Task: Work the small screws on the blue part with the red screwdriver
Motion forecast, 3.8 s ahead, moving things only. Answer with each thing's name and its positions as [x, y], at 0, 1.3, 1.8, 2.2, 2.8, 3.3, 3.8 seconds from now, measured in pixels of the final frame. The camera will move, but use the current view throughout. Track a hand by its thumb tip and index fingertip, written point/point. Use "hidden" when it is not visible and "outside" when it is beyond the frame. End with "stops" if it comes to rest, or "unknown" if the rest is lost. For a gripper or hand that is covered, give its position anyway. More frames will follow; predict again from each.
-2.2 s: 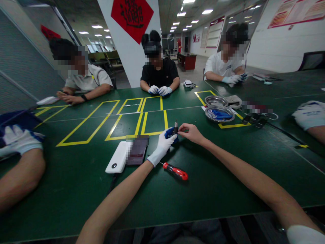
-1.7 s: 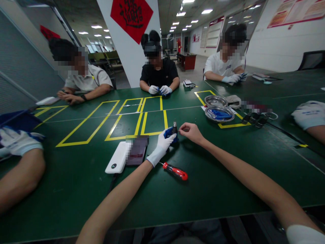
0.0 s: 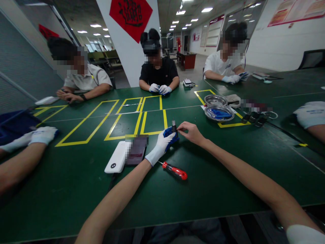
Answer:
right hand: [179, 132]/[176, 132] [179, 133]/[177, 132] [180, 131]/[178, 130] [180, 133]/[178, 132] [179, 133]/[179, 129] [187, 132]/[184, 131] [184, 137]/[183, 137]

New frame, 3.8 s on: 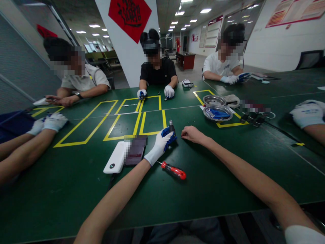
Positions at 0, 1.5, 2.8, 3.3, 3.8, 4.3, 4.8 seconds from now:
red and black screwdriver: [172, 170] [172, 170] [172, 170] [172, 170] [172, 170] [171, 169] [197, 126]
small dark part with metal tip: [172, 131] [172, 131] [173, 131] [172, 131] [172, 131] [168, 130] [162, 129]
right hand: [183, 137]/[182, 137] [180, 132]/[180, 131] [179, 133]/[175, 131] [179, 133]/[176, 133] [179, 135]/[176, 134] [172, 175]/[171, 161] [199, 128]/[200, 122]

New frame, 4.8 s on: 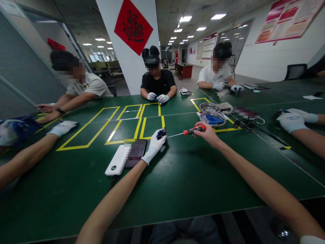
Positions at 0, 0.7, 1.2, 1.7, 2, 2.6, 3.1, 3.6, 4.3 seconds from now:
small dark part with metal tip: [161, 134] [165, 135] [167, 137] [167, 137] [167, 137] [160, 134] [110, 126] [107, 129] [103, 134]
left hand: [167, 136]/[165, 131] [169, 139]/[167, 131] [170, 141]/[169, 132] [169, 140]/[169, 132] [169, 140]/[169, 132] [162, 131]/[160, 131] [120, 123]/[118, 123] unknown
right hand: [194, 132]/[195, 127] [196, 136]/[198, 130] [197, 135]/[198, 128] [197, 134]/[199, 128] [198, 135]/[200, 128] [199, 133]/[201, 129] [197, 135]/[199, 131] [195, 135]/[198, 131] [200, 131]/[204, 128]

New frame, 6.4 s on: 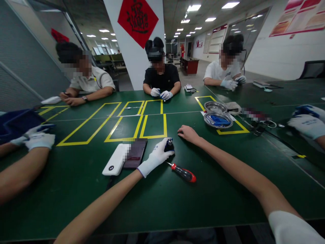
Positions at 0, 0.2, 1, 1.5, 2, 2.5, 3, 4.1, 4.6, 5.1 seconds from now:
small dark part with metal tip: [169, 145] [169, 143] [171, 134] [172, 134] [173, 134] [173, 134] [173, 130] [170, 133] stops
left hand: [173, 152]/[173, 140] [173, 147]/[172, 141] [178, 137]/[175, 132] [177, 138]/[174, 133] [177, 138]/[175, 133] [177, 138]/[177, 130] [175, 134]/[174, 128] [167, 129]/[170, 128] [172, 131]/[172, 129] [174, 134]/[173, 130]

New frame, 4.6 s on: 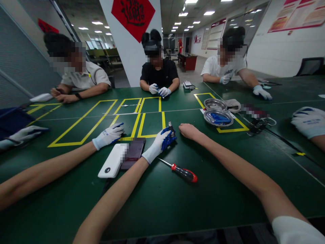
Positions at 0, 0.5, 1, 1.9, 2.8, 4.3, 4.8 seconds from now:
red and black screwdriver: [182, 172] [182, 172] [182, 172] [182, 172] [182, 172] [196, 128] [198, 125]
small dark part with metal tip: [171, 131] [171, 132] [169, 132] [163, 129] [168, 131] [165, 138] [165, 139]
left hand: [172, 130]/[172, 128] [173, 134]/[173, 129] [173, 134]/[169, 130] [167, 130]/[164, 127] [170, 131]/[171, 127] [168, 141]/[167, 133] [168, 141]/[168, 133]
right hand: [181, 131]/[180, 132] [175, 130]/[174, 131] [176, 133]/[173, 133] [173, 130]/[173, 131] [173, 127]/[173, 129] [196, 130]/[198, 123] [199, 126]/[201, 120]

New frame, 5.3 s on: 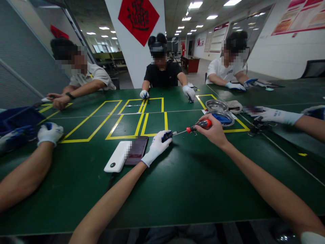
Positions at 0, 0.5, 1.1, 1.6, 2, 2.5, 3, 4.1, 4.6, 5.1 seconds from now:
red and black screwdriver: [196, 127] [199, 124] [198, 125] [194, 134] [184, 146] [184, 157] [187, 168] [183, 167] stops
small dark part with metal tip: [168, 136] [166, 133] [166, 135] [112, 122] [98, 129] [101, 130] stops
small dark part with metal tip: hidden [255, 131] [255, 131] [255, 131] [255, 131] [254, 127] [239, 136] [168, 143] [173, 134] [173, 134]
left hand: [171, 139]/[171, 132] [169, 136]/[168, 131] [172, 138]/[170, 134] [121, 121]/[117, 121] [105, 131]/[98, 131] [171, 151]/[173, 139] [185, 167]/[189, 158] [172, 147]/[171, 140] [180, 139]/[178, 133] [180, 138]/[177, 133]
right hand: [196, 127]/[199, 121] [200, 125]/[203, 117] [199, 125]/[202, 118] [195, 134]/[199, 132] [187, 150]/[190, 147] [244, 127]/[252, 121] [231, 137]/[235, 134] [179, 137]/[180, 138] stops

